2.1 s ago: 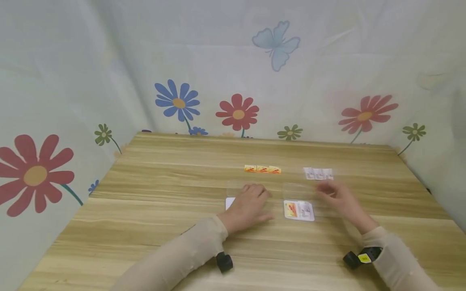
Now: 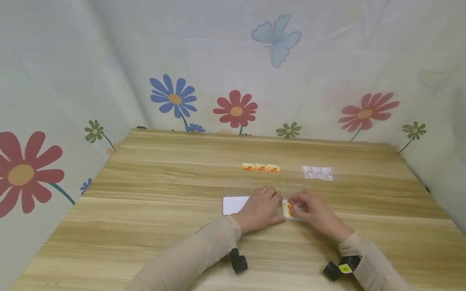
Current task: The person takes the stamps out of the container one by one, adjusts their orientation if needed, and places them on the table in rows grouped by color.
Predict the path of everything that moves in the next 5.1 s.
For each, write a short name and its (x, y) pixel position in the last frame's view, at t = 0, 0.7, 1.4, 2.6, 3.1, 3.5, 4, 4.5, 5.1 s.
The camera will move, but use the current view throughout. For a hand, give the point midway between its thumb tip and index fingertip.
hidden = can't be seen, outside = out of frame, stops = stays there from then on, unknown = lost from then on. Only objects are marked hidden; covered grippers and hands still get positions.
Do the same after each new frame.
yellow and red stamp: (290, 209) (290, 209) (291, 210) (294, 207) (294, 204) (296, 200) (297, 195) (297, 185) (295, 175)
right hand: (284, 205) (284, 205) (286, 205) (290, 203) (292, 200) (295, 197) (296, 194) (297, 185) (296, 176)

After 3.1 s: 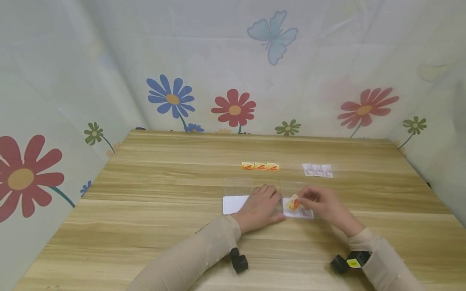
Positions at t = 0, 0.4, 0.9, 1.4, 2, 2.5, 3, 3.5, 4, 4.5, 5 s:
yellow and red stamp: (293, 203) (295, 199) (296, 193) (297, 184) (295, 174) (293, 170) (291, 167) (290, 167) (289, 168) stops
right hand: (291, 199) (294, 196) (296, 192) (296, 184) (295, 174) (292, 170) (290, 167) (289, 167) stops

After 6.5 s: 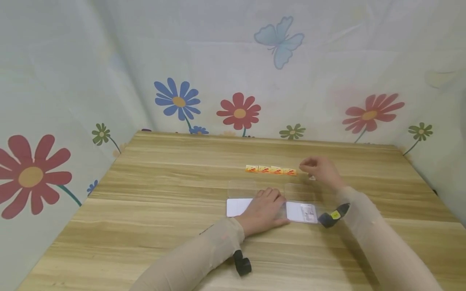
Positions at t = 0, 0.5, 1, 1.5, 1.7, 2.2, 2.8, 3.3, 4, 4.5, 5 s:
right hand: (294, 166) (298, 168) (302, 172) (303, 179) (304, 183) (306, 191) (306, 197) (305, 200) (302, 204) stops

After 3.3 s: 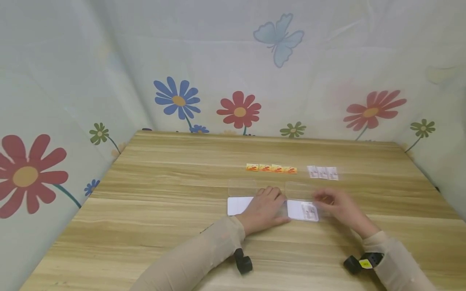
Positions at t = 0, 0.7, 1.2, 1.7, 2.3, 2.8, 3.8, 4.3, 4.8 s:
pale pink stamp: (309, 210) (309, 210) (309, 210) (310, 211) (309, 210) (309, 210) (311, 209) (313, 205) (317, 199)
right hand: (307, 199) (304, 202) (304, 204) (304, 204) (303, 203) (303, 203) (305, 198) (309, 194) (312, 188)

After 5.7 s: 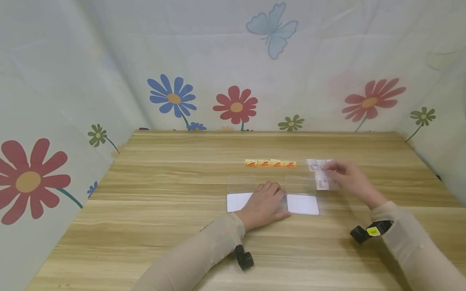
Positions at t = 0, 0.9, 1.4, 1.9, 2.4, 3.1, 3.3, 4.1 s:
pale pink stamp: (322, 179) (328, 171) (331, 168) (337, 164) (342, 163) stops
right hand: (317, 170) (322, 162) (325, 158) (330, 155) (334, 154) (338, 154) stops

